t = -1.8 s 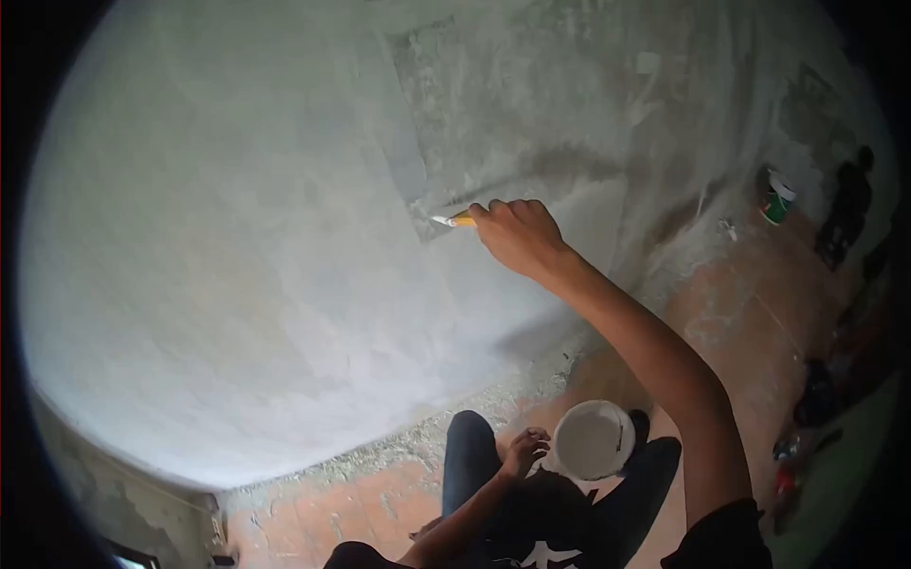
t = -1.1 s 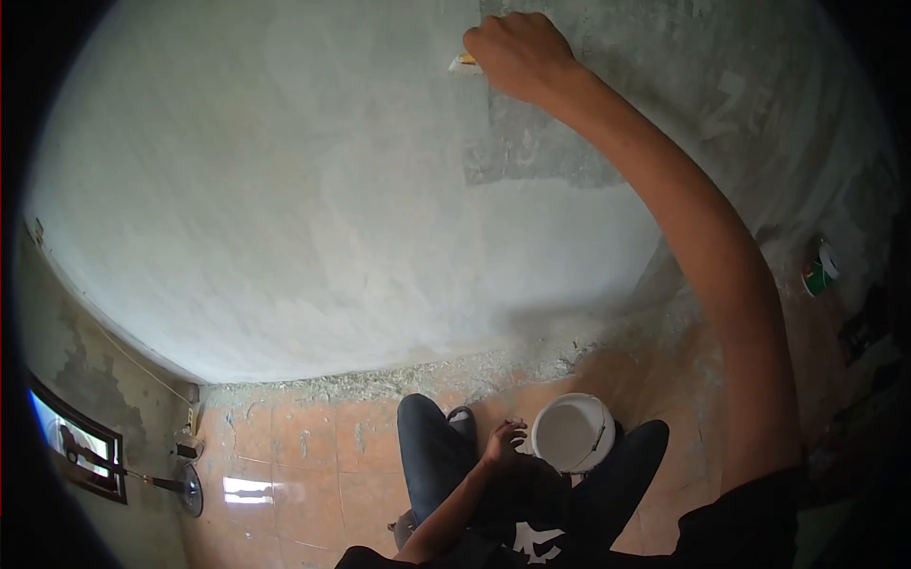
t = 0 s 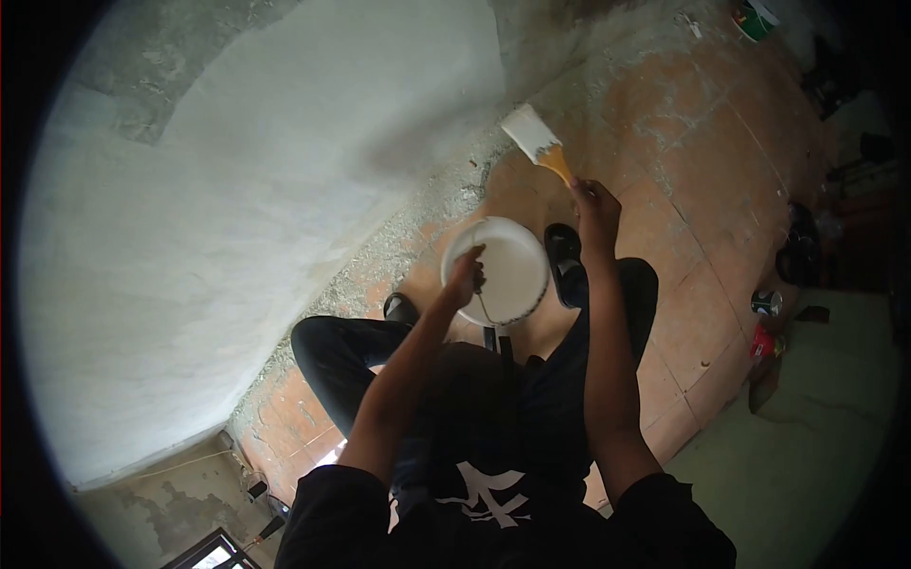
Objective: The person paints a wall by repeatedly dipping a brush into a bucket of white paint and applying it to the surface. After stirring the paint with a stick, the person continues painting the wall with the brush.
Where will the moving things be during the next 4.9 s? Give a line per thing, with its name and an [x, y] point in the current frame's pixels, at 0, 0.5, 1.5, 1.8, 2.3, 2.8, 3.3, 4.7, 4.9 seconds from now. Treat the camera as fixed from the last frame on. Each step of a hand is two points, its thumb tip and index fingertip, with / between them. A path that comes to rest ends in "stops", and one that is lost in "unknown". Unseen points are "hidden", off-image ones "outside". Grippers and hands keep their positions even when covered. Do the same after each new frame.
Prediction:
paintbrush with yellow and orange handle: [551, 156] [499, 164] [437, 272] [440, 274] [435, 274] [439, 262] [439, 280] [429, 292] [440, 289]
white paint bucket with wire handle: [495, 272] [433, 284] [414, 291] [418, 293] [418, 291] [417, 292] [413, 294] [405, 315] [402, 316]
left hand: [480, 246]/[483, 253] [417, 264]/[416, 274] [395, 309]/[358, 302] [388, 320]/[364, 308] [386, 327]/[368, 317] [401, 321]/[382, 330] [390, 296]/[393, 305] [389, 331]/[393, 344] [396, 343]/[382, 360]
right hand: [576, 179]/[572, 192] [526, 176]/[528, 188] [441, 268]/[450, 264] [447, 276]/[455, 272] [442, 272]/[450, 265] [448, 252]/[457, 249] [445, 272]/[451, 269] [449, 285]/[448, 279] [459, 280]/[456, 277]

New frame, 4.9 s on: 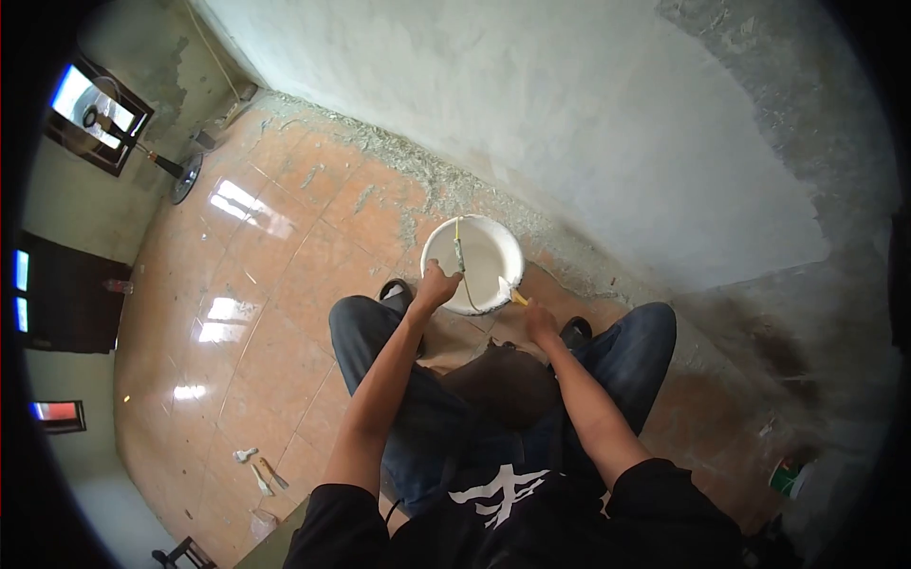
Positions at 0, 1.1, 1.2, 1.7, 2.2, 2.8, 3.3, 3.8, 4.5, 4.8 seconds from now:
paintbrush with yellow and orange handle: [515, 296] [512, 300] [512, 300] [513, 296] [517, 289] [519, 298] [519, 298] [507, 274] [487, 238] [468, 254]
left hand: [461, 273]/[432, 260] [432, 473]/[423, 443] [421, 473]/[412, 443] [506, 323]/[494, 327] [522, 339]/[503, 335] [523, 329]/[510, 325] [519, 343]/[505, 339] [576, 335]/[549, 325] [472, 199]/[463, 200] [520, 334]/[513, 336]
right hand: [531, 312]/[531, 307] [522, 317]/[525, 316] [524, 314]/[527, 311] [524, 308]/[527, 307] [530, 307]/[533, 308] [531, 314]/[537, 315] [525, 308]/[530, 307] [537, 339]/[539, 337] [516, 379]/[518, 380] [479, 311]/[481, 314]

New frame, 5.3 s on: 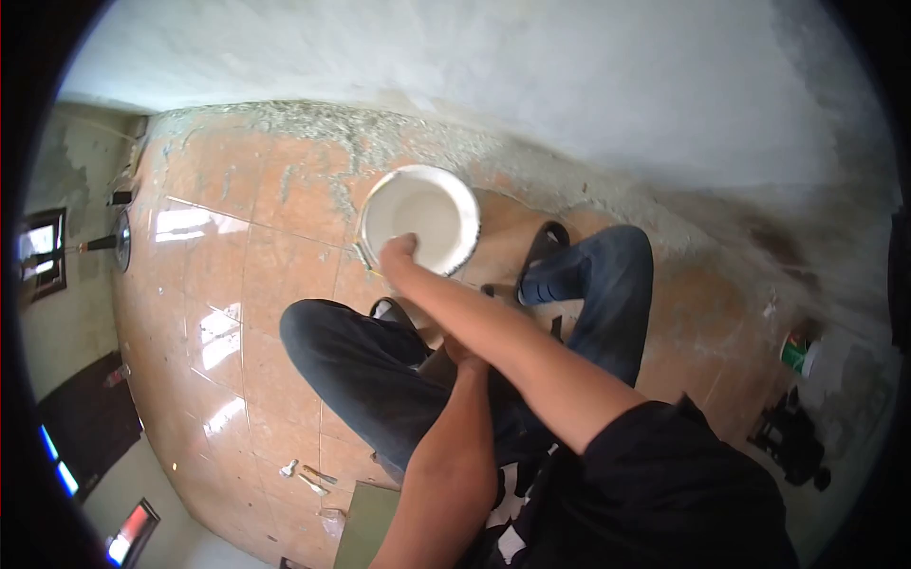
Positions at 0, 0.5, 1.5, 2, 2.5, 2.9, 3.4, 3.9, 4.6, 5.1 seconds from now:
paintbrush with yellow and orange handle: [443, 237] [474, 246] [464, 248] [469, 247] [466, 248] [470, 246] [468, 209] [419, 205] [386, 211] [475, 198]
right hand: [394, 260]/[394, 254] [493, 265]/[494, 255] [484, 267]/[490, 255] [488, 267]/[497, 260] [485, 270]/[493, 263] [485, 248]/[489, 248] [510, 223]/[503, 225] [469, 181]/[474, 172] [408, 198]/[417, 193] [530, 187]/[521, 191]

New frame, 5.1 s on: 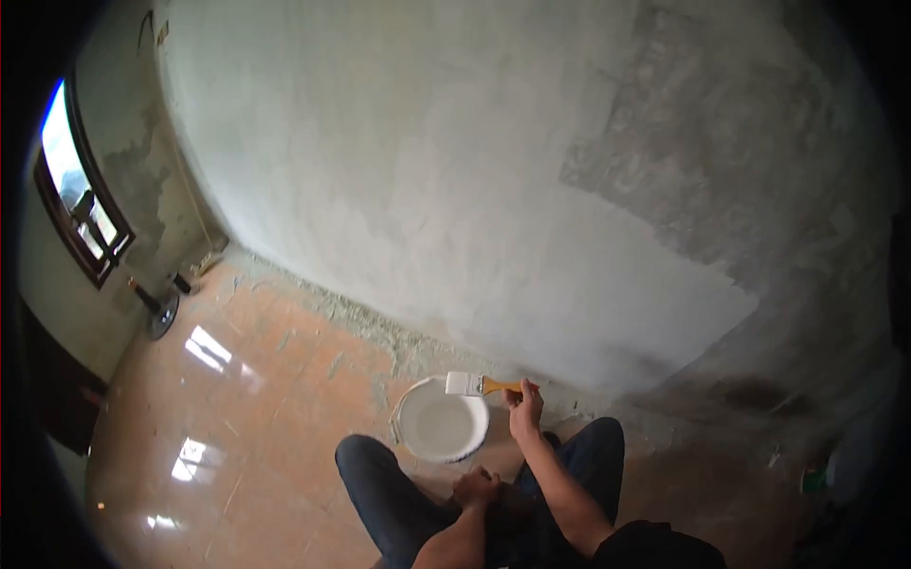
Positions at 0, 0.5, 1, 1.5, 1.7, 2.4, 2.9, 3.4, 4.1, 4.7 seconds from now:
paintbrush with yellow and orange handle: [491, 385] [637, 174] [579, 188] [572, 161] [599, 62] [577, 203] [582, 122] [554, 234] [557, 223] [580, 166]
right hand: [525, 379]/[520, 383] [663, 198]/[658, 182] [576, 221]/[574, 213] [575, 176]/[578, 161] [602, 76]/[604, 61] [572, 237]/[572, 228] [585, 147]/[587, 140] [553, 259]/[555, 252] [553, 254]/[552, 249] [584, 182]/[589, 172]

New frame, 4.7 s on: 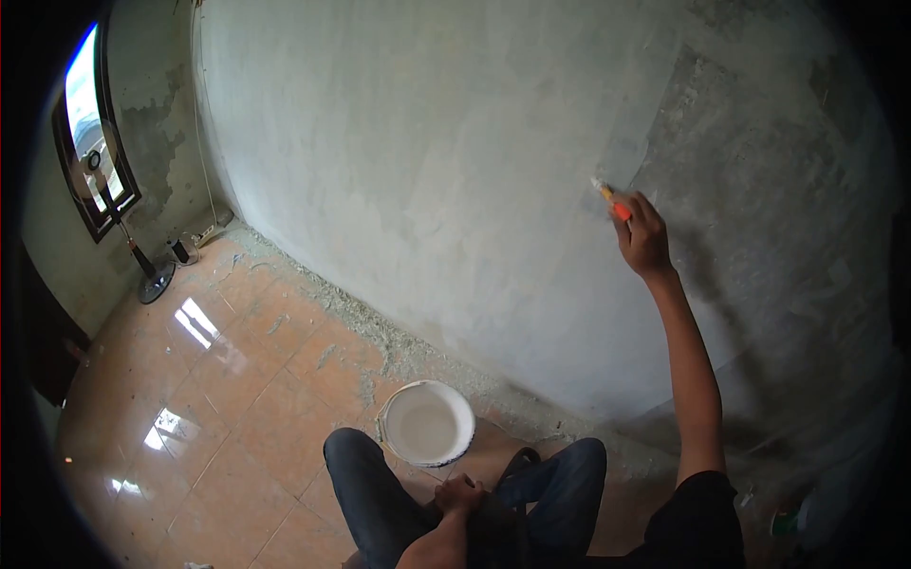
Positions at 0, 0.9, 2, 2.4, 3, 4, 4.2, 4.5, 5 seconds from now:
paintbrush with yellow and orange handle: [608, 195] [631, 174] [578, 251] [615, 156] [698, 173] [678, 153] [657, 163] [634, 184] [635, 147]
right hand: [609, 210]/[616, 202] [624, 203]/[624, 195] [574, 278]/[573, 275] [614, 170]/[616, 157] [702, 208]/[706, 191] [692, 184]/[694, 177] [658, 208]/[655, 202] [627, 231]/[624, 222] [624, 183]/[624, 181]

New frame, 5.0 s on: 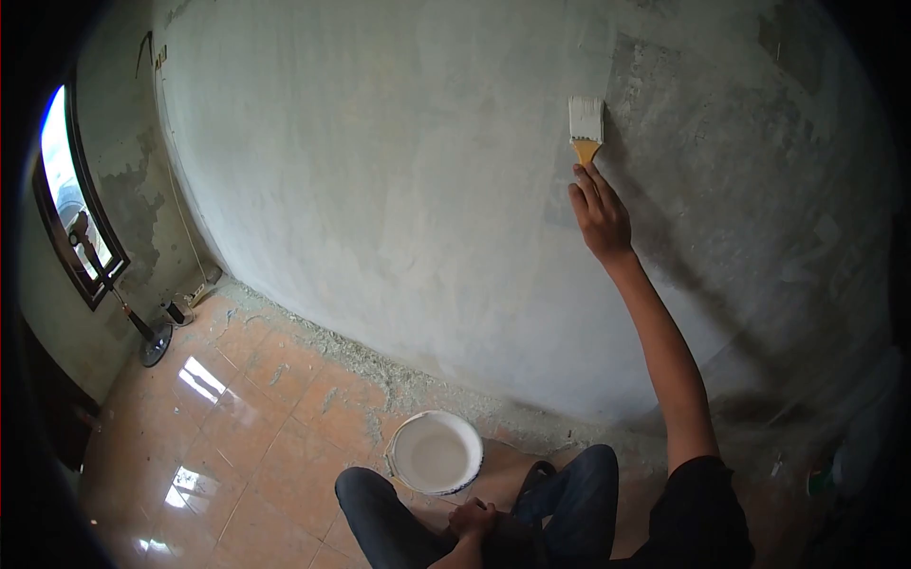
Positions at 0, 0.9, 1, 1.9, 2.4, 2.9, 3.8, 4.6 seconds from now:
paintbrush with yellow and orange handle: [585, 151] [545, 241] [551, 214] [563, 241] [605, 171] [586, 226] [592, 267] [609, 255]
right hand: [580, 190]/[579, 188] [553, 265]/[550, 262] [558, 223]/[559, 219] [570, 250]/[568, 246] [604, 202]/[602, 200] [592, 238]/[591, 227] [596, 283]/[593, 280] [606, 276]/[601, 276]

